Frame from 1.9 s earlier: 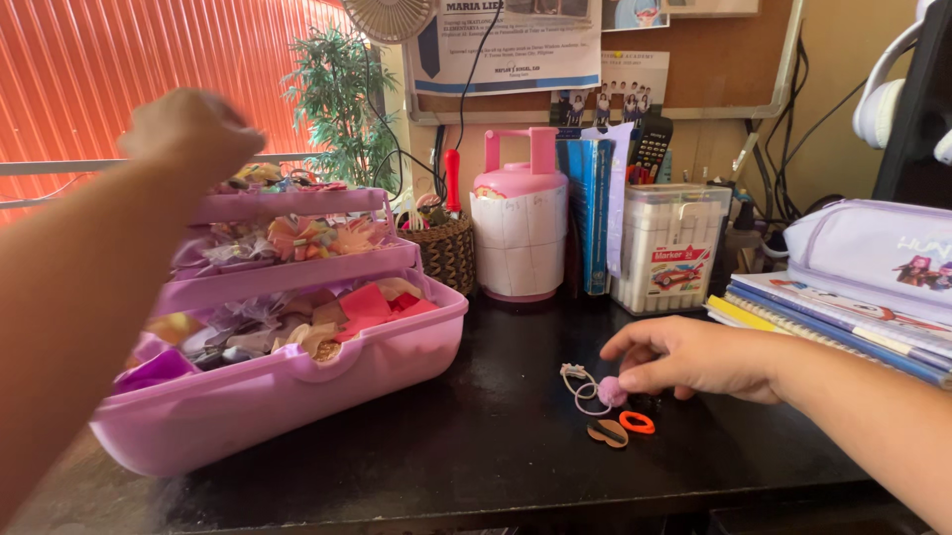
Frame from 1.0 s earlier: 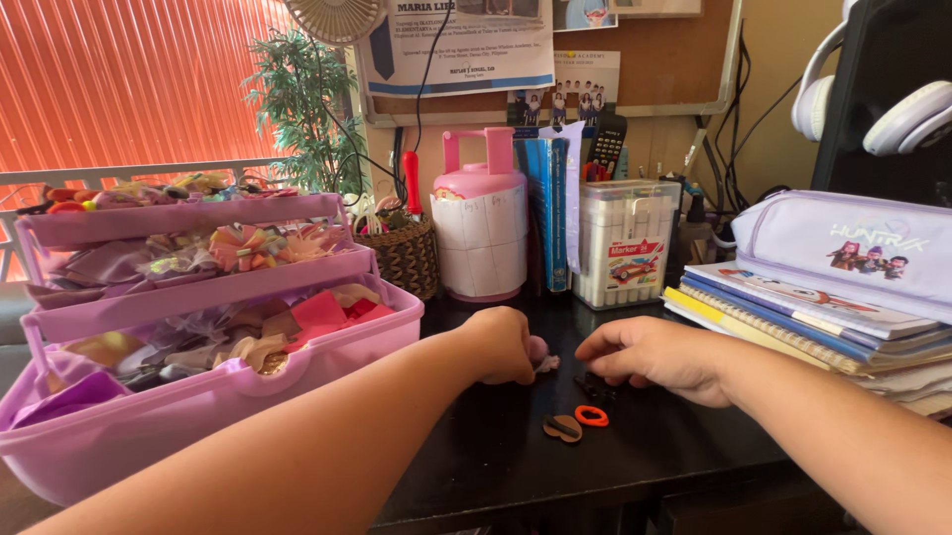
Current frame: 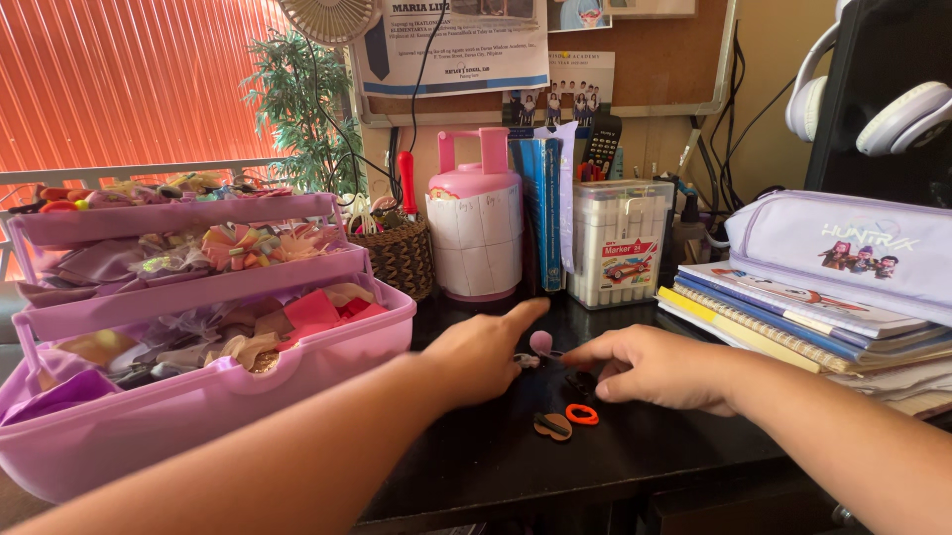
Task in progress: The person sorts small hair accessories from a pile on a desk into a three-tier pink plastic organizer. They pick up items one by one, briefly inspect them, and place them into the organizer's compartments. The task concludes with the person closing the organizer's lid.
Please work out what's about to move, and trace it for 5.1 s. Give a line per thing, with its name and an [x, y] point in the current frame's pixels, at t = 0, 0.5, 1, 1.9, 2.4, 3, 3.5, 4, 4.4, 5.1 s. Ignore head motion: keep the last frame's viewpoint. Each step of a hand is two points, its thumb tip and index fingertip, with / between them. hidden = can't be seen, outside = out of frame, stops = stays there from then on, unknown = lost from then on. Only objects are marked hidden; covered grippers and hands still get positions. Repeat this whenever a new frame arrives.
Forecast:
lilac pom-pom hair tie: [541, 343] [581, 351] [572, 354] [493, 243] [147, 173] [23, 182] [133, 130] [220, 187] [189, 198] [189, 198]
orange hair tie: [582, 415] [582, 415] [582, 415] [582, 415] [582, 415] [582, 415] [582, 415] [582, 415] [582, 415] [560, 418]
small black hair clip: [580, 385] [580, 385] [583, 331] [588, 240] [462, 199] hidden hidden [452, 193] [540, 235] [588, 341]
left hand: [517, 367]/[537, 311] [527, 349]/[522, 341] [561, 346]/[565, 338] [489, 262]/[485, 274] [186, 162]/[186, 203] [68, 188]/[68, 200] [131, 134]/[127, 129] [196, 184]/[202, 172] [463, 339]/[475, 312] [565, 418]/[559, 408]
right hand: [594, 398]/[562, 365] [592, 375]/[582, 371] [594, 359]/[594, 359] [609, 237]/[605, 245] [483, 193]/[488, 194] [425, 206]/[423, 201] [411, 176]/[400, 170] [470, 193]/[457, 183] [556, 229]/[544, 223] [600, 334]/[593, 325]

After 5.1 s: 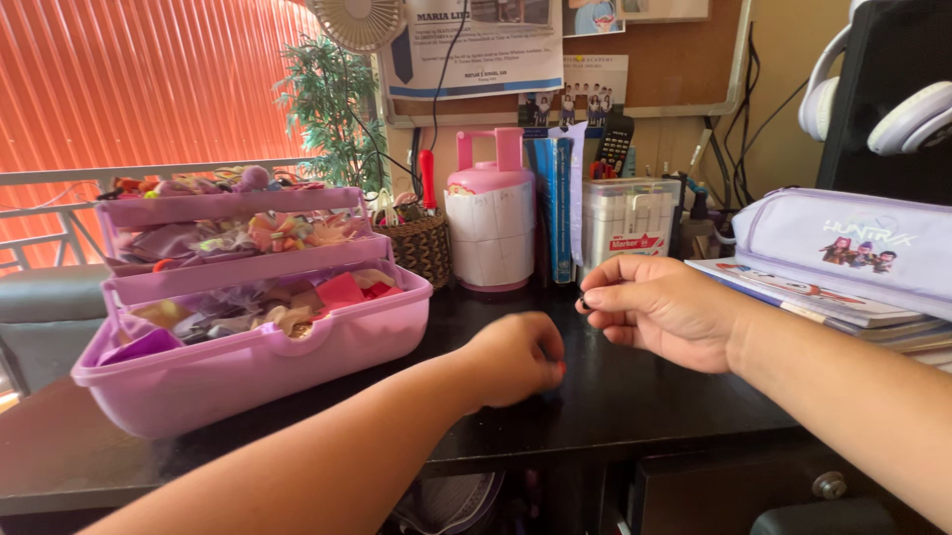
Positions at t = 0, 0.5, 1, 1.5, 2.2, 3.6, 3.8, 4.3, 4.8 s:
pink three-tier plastic organizer: [253, 309] [253, 309] [253, 309] [253, 309] [253, 309] [233, 294] [214, 291] [239, 304] [243, 308]
orange hair tie: [559, 370] [544, 372] [529, 374] [535, 364] hidden hidden hidden hidden hidden
small black hair clip: [585, 303] [524, 394] [542, 395] hidden hidden hidden hidden hidden hidden
left hand: [563, 372]/[559, 364] [483, 257]/[489, 259] [535, 396]/[532, 385] [547, 395]/[555, 378] [313, 174]/[314, 169] [110, 182]/[173, 202] [102, 199]/[149, 202] [120, 239]/[134, 244] [121, 288]/[120, 277]
right hand: [594, 296]/[589, 289] [492, 253]/[488, 252] [561, 314]/[554, 315] [566, 323]/[558, 320] [562, 316]/[556, 315] [347, 204]/[349, 195] [363, 234]/[358, 199] [396, 253]/[400, 220] [417, 158]/[417, 183]

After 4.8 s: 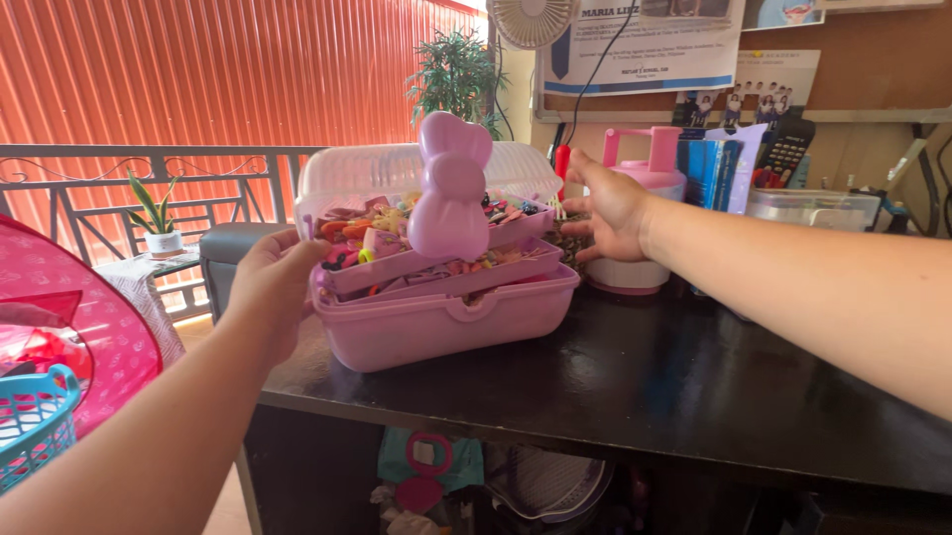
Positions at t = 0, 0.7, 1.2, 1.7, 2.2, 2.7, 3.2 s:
pink three-tier plastic organizer: [442, 272] [451, 273] [451, 283] [463, 284] stops
left hand: [321, 244]/[316, 236] [297, 227]/[335, 236] [339, 254]/[333, 258] [379, 249]/[317, 223] [385, 279]/[376, 260] [393, 284]/[383, 265] [388, 284]/[379, 267]
right hand: [574, 151]/[562, 176] [552, 191]/[557, 203] [556, 235]/[554, 217] [566, 248]/[570, 227] [563, 260]/[569, 221] [556, 312]/[524, 205] [485, 253]/[485, 192]

